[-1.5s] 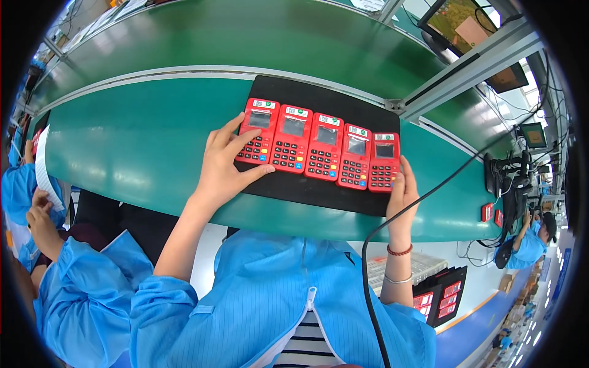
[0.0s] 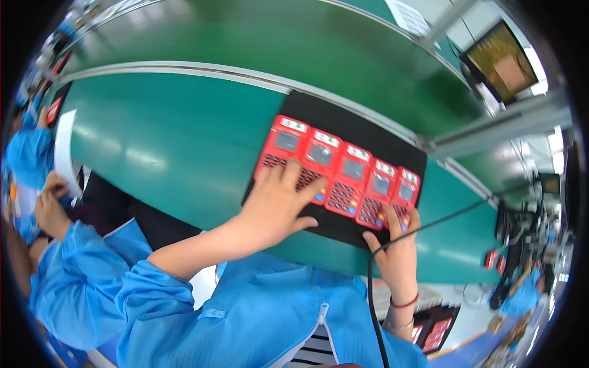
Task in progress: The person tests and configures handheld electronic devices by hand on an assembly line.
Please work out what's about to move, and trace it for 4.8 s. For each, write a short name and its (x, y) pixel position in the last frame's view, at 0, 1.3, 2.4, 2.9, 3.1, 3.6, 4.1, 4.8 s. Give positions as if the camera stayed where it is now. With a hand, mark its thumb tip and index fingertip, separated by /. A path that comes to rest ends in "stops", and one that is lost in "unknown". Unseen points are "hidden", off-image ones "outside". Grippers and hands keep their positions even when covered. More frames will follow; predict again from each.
left hand: (310, 220)/(321, 180) (327, 212)/(335, 175) (327, 209)/(337, 175) (327, 213)/(336, 177) (324, 212)/(336, 178) (312, 213)/(324, 179) (309, 210)/(322, 178) (309, 208)/(320, 176)
right hand: (368, 236)/(388, 206) (377, 224)/(397, 203) (378, 222)/(399, 202) (378, 225)/(398, 204) (380, 228)/(395, 204) (371, 232)/(388, 210) stops

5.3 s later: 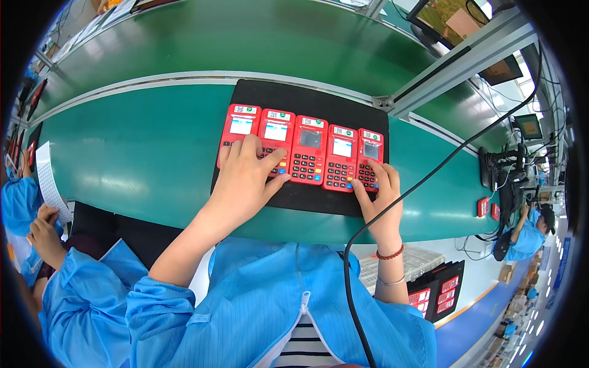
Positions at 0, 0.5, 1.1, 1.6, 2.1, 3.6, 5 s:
left hand: (281, 180)/(280, 152) (320, 186)/(318, 161) (324, 178)/(321, 162) (320, 178)/(319, 162) (312, 177)/(314, 163) (219, 142)/(216, 131) (246, 157)/(225, 125)
right hand: (355, 183)/(372, 163) (362, 177)/(374, 163) (366, 176)/(376, 163) (363, 176)/(373, 163) (361, 177)/(371, 164) (362, 197)/(375, 174) (314, 191)/(317, 166)

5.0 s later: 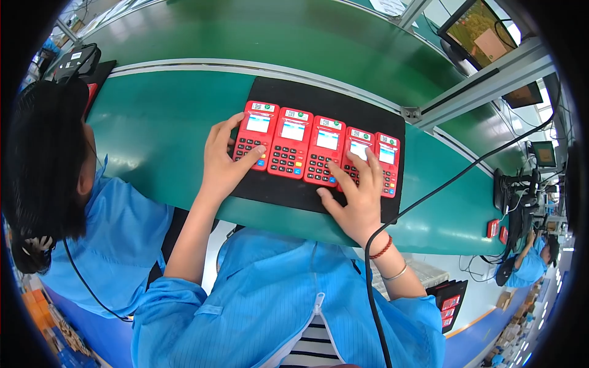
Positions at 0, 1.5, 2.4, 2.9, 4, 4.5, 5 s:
left hand: (261, 150)/(242, 116) (253, 138)/(243, 117) (262, 144)/(247, 118) (262, 146)/(250, 118) (259, 150)/(250, 122) (256, 150)/(248, 121) (256, 158)/(251, 125)
right hand: (326, 192)/(331, 167) (391, 187)/(392, 183) (332, 188)/(337, 169) (301, 184)/(304, 161) (294, 189)/(293, 160) (296, 192)/(293, 172) (301, 189)/(297, 171)

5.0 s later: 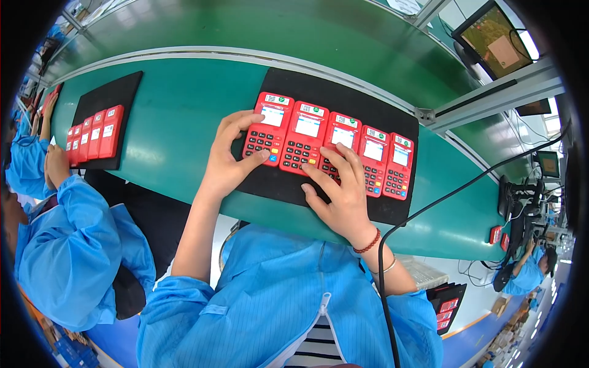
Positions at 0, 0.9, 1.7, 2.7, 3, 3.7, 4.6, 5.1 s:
left hand: (265, 154)/(262, 119) (322, 211)/(334, 196) (332, 206)/(341, 179) (337, 201)/(342, 187) (334, 199)/(340, 187) (332, 199)/(335, 191) (334, 198)/(341, 176) (334, 194)/(338, 186)
right hand: (311, 188)/(308, 169) (370, 204)/(372, 192) (359, 204)/(371, 180) (366, 202)/(368, 192) (366, 201)/(369, 191) (392, 204)/(396, 199) (385, 200)/(395, 186) (392, 201)/(396, 196)

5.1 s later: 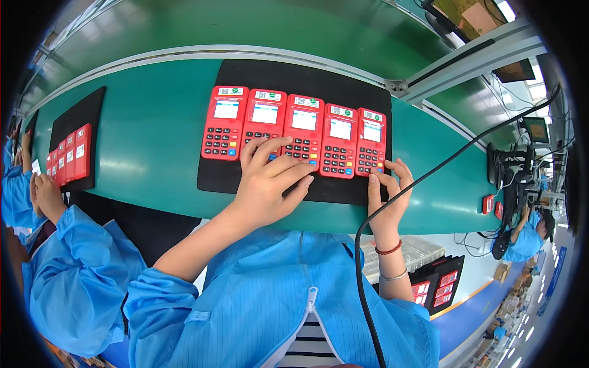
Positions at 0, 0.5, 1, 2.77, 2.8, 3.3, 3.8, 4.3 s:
black tray of five red payment terminals, keypads up: (301, 132) (291, 130) (354, 183) (438, 298) (437, 298) (437, 296) (437, 296) (445, 295)
left hand: (304, 179)/(307, 170) (194, 131)/(189, 115) (252, 142)/(250, 113) (442, 279)/(445, 270) (440, 278)/(443, 270) (435, 273)/(438, 261) (433, 272)/(434, 256) (431, 262)/(428, 250)
right hand: (370, 179)/(373, 174) (351, 165)/(378, 148) (406, 214)/(420, 205) (422, 328)/(422, 331) (422, 328)/(421, 331) (420, 325)/(418, 325) (421, 323)/(415, 329) (428, 329)/(428, 331)

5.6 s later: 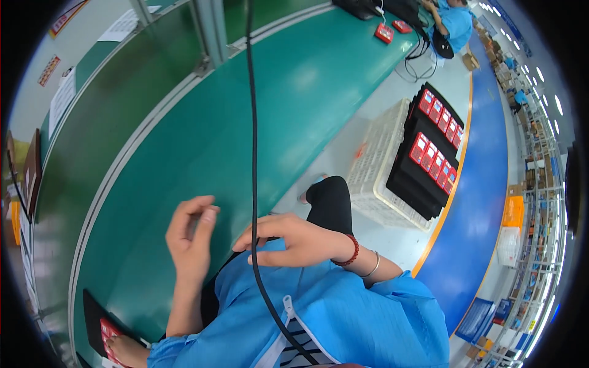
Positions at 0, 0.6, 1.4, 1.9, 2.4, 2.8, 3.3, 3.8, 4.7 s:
black tray of five red payment terminals, labelled backs up: (109, 333) (109, 333) (109, 333) (109, 333) (109, 333) (109, 333) (109, 333) (121, 282) (210, 163)
left hand: (208, 213)/(208, 201) (197, 208)/(186, 194) (148, 196)/(149, 190) (143, 186)/(146, 188) (154, 182)/(164, 190) (150, 170)/(151, 165) (147, 186)/(146, 182) (149, 297)/(145, 292) (203, 237)/(177, 211)
right hand: (254, 261)/(239, 249) (192, 190)/(201, 194) (141, 193)/(153, 196) (133, 179)/(145, 187) (146, 172)/(156, 179) (160, 163)/(150, 171) (162, 180)/(158, 196) (137, 266)/(144, 271) (276, 108)/(283, 97)

